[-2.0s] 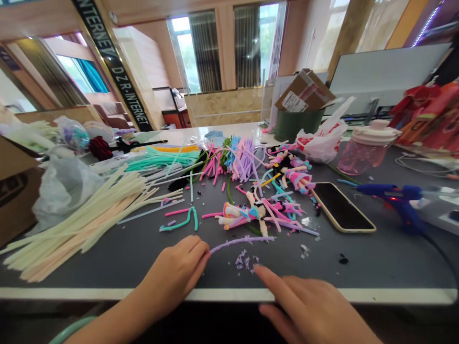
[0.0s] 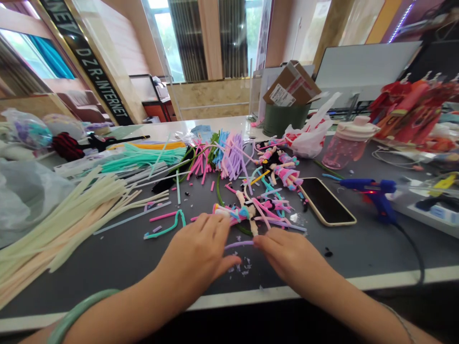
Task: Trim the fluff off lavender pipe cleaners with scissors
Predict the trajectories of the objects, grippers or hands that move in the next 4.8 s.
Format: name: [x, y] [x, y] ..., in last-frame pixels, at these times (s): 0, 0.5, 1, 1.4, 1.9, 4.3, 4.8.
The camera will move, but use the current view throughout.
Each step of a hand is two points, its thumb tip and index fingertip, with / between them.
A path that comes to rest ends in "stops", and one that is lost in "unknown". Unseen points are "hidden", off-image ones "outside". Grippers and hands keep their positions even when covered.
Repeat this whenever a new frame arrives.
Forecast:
lavender pipe cleaner: [238, 245] [238, 250] [258, 232] [288, 207] [289, 209] [310, 195] [295, 197]
left hand: [232, 246]/[231, 227] [203, 254]/[221, 263] [166, 242]/[172, 249] outside outside unknown
right hand: [263, 242]/[252, 249] [259, 242]/[248, 260] [299, 240]/[302, 254] [318, 240]/[310, 244] [319, 242]/[315, 246] [331, 221]/[309, 231] [320, 223]/[306, 230]

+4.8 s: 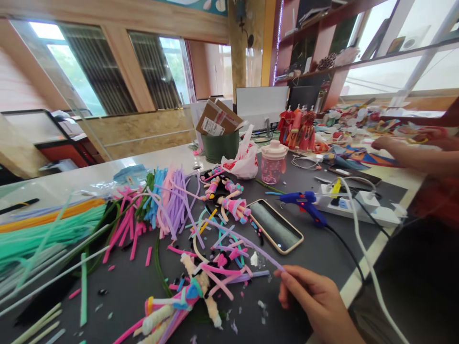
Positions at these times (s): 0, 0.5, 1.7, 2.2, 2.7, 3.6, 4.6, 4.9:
lavender pipe cleaner: [250, 243] [216, 264] [224, 297] outside [212, 338] [275, 302] [254, 271] [253, 269]
right hand: [281, 274]/[272, 282] [249, 292]/[240, 320] [271, 289]/[282, 311] outside [271, 317]/[263, 302] [219, 334]/[225, 324] [251, 267]/[255, 270] [251, 262]/[257, 264]

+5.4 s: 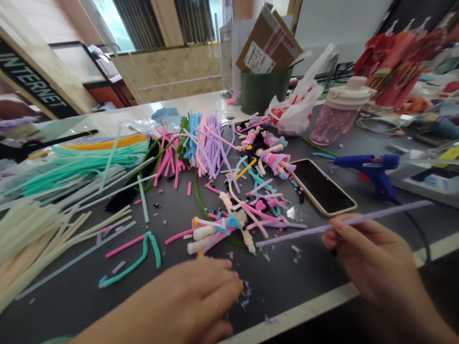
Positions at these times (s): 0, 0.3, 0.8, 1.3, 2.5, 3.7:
lavender pipe cleaner: [344, 223] [350, 234] [339, 237] [336, 237] [340, 237] [349, 240]
pile of lavender fluff trimmings: [244, 294] [244, 294] [237, 288] [232, 284] [240, 268] hidden
right hand: [333, 221]/[335, 222] [348, 231]/[347, 233] [337, 232]/[337, 234] [334, 232]/[333, 235] [335, 238]/[334, 236] [342, 237]/[341, 238]

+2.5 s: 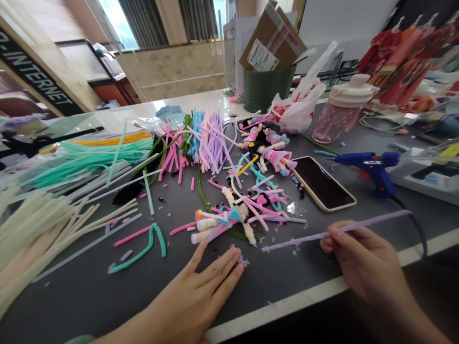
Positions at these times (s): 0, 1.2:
left hand: outside/[245, 268] [243, 271]/[239, 274]

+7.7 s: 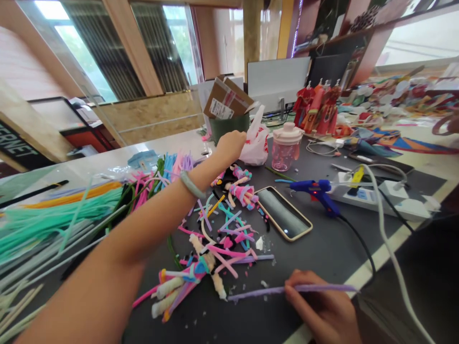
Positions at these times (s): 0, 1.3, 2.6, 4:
lavender pipe cleaner: [294, 289] [315, 292] [313, 294] [310, 296]
right hand: [286, 289]/[285, 294] [309, 262]/[310, 283] [306, 270]/[311, 290] [304, 281]/[301, 299]

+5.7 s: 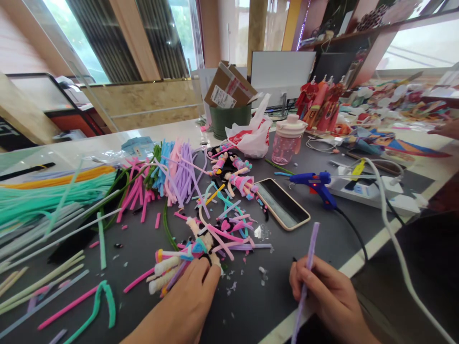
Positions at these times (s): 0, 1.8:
left hand: [189, 308]/[218, 286] [147, 278]/[173, 271]

